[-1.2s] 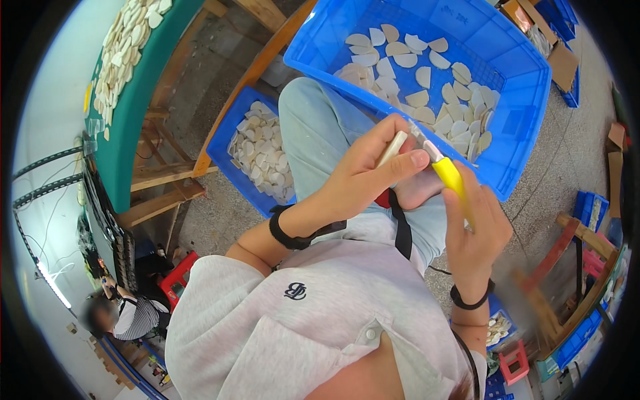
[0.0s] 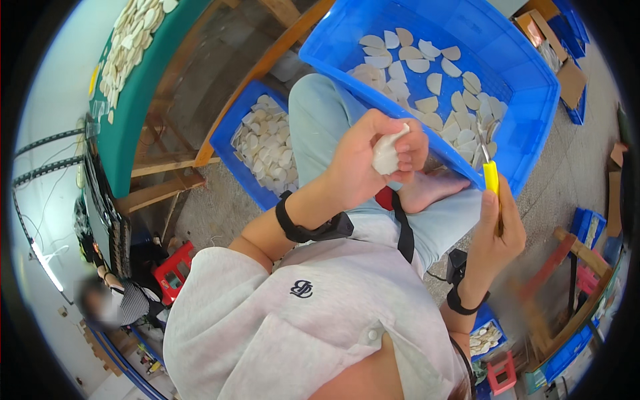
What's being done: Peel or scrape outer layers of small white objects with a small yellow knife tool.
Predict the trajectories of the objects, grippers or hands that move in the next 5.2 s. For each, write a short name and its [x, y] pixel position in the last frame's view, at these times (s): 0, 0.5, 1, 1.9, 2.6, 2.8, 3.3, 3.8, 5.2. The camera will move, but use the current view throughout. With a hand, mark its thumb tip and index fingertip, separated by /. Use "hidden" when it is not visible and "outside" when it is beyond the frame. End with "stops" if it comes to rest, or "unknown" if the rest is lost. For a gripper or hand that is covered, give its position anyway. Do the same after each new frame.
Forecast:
small yellow-handled knife: [490, 174] [483, 165] [473, 158] [537, 226] [527, 195] [537, 165] [502, 174] [489, 170] [452, 191]
white half-round piece: [387, 151] [373, 130] hidden hidden hidden hidden hidden hidden hidden
white half-round piece: hidden hidden hidden hidden [512, 127] [524, 130] [458, 151] [439, 176] [413, 156]
left hand: [396, 110]/[392, 149] [373, 94]/[391, 116] [132, 7]/outside [477, 126]/[481, 117] [506, 130]/[502, 122] [516, 142]/[505, 131] [472, 147]/[492, 136] [441, 210]/[460, 164] [438, 163]/[427, 153]
right hand: [488, 192]/[496, 175] [482, 184]/[487, 169] [477, 170]/[480, 157] [534, 234]/[534, 226] [519, 197]/[533, 189] [519, 168]/[526, 156] [470, 178]/[470, 174] [466, 182]/[466, 172] [454, 212]/[469, 182]

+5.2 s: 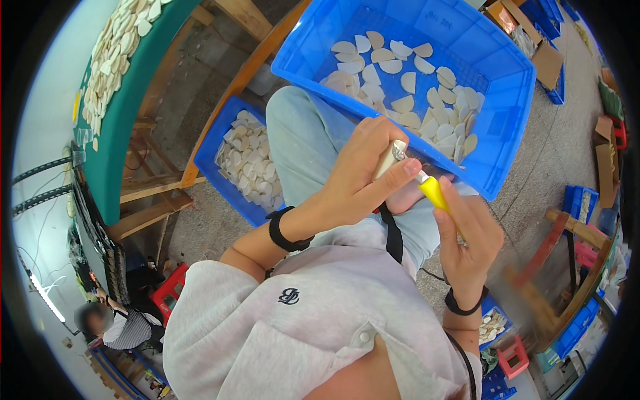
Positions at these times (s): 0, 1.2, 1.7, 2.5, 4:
small yellow-handled knife: [431, 190] [431, 178] [460, 179] [427, 187] [427, 190]
white half-round piece: [389, 160] [381, 160] [370, 156] [388, 153] [389, 152]
left hand: [413, 164]/[403, 155] [413, 162]/[394, 157] [377, 117]/[378, 161] [409, 160]/[404, 153] [411, 162]/[408, 155]
right hand: [436, 210]/[447, 179] [435, 200]/[447, 172] [459, 195]/[472, 169] [432, 209]/[444, 178] [431, 211]/[443, 179]

